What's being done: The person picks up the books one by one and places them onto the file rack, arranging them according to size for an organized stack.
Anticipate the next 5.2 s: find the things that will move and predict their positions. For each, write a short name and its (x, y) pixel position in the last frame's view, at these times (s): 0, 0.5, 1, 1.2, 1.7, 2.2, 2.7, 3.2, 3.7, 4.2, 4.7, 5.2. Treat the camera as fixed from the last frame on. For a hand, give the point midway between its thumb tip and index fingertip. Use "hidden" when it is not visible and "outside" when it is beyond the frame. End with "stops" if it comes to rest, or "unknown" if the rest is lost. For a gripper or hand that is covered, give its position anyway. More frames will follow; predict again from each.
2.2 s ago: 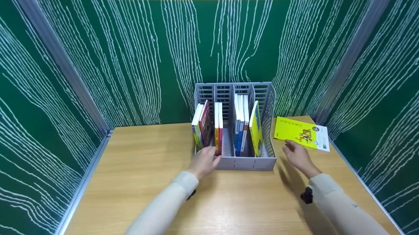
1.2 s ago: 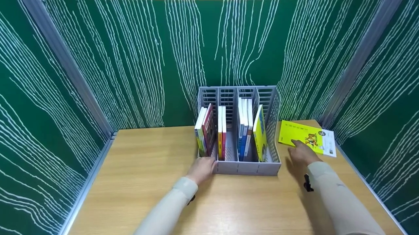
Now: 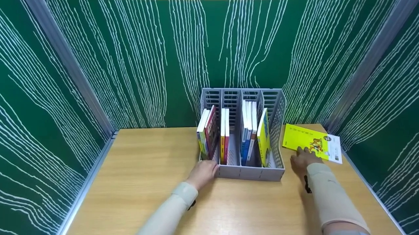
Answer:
yellow-green book with a cartoon tiger and white strip: (312, 143) (311, 147) (311, 162) (312, 165) (313, 166) (313, 167) (313, 167) (314, 162) (317, 150) (312, 147) (320, 137) (324, 130)
left hand: (225, 166) (226, 166) (225, 166) (225, 167) (225, 167) (225, 166) (225, 166) (225, 167) (226, 166) (225, 166) (233, 158) (267, 147)
right hand: (302, 152) (305, 160) (309, 170) (307, 174) (304, 170) (304, 173) (299, 172) (305, 160) (321, 144) (325, 137) (335, 132) (343, 129)

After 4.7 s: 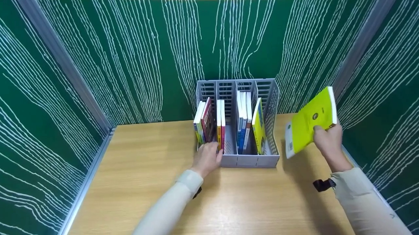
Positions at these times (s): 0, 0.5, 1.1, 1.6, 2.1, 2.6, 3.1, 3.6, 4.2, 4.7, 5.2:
yellow-green book with a cartoon tiger and white strip: (312, 122) (315, 115) (301, 113) (285, 110) (272, 109) (259, 113) (262, 119) (261, 118) (261, 124) (259, 126) (264, 125)
left hand: (230, 147) (262, 134) (286, 137) (282, 131) (275, 135) (273, 138) (272, 140) (274, 142) (273, 144) (266, 145) (274, 143)
right hand: (326, 117) (333, 113) (316, 116) (295, 117) (298, 120) (293, 138) (283, 147) stops

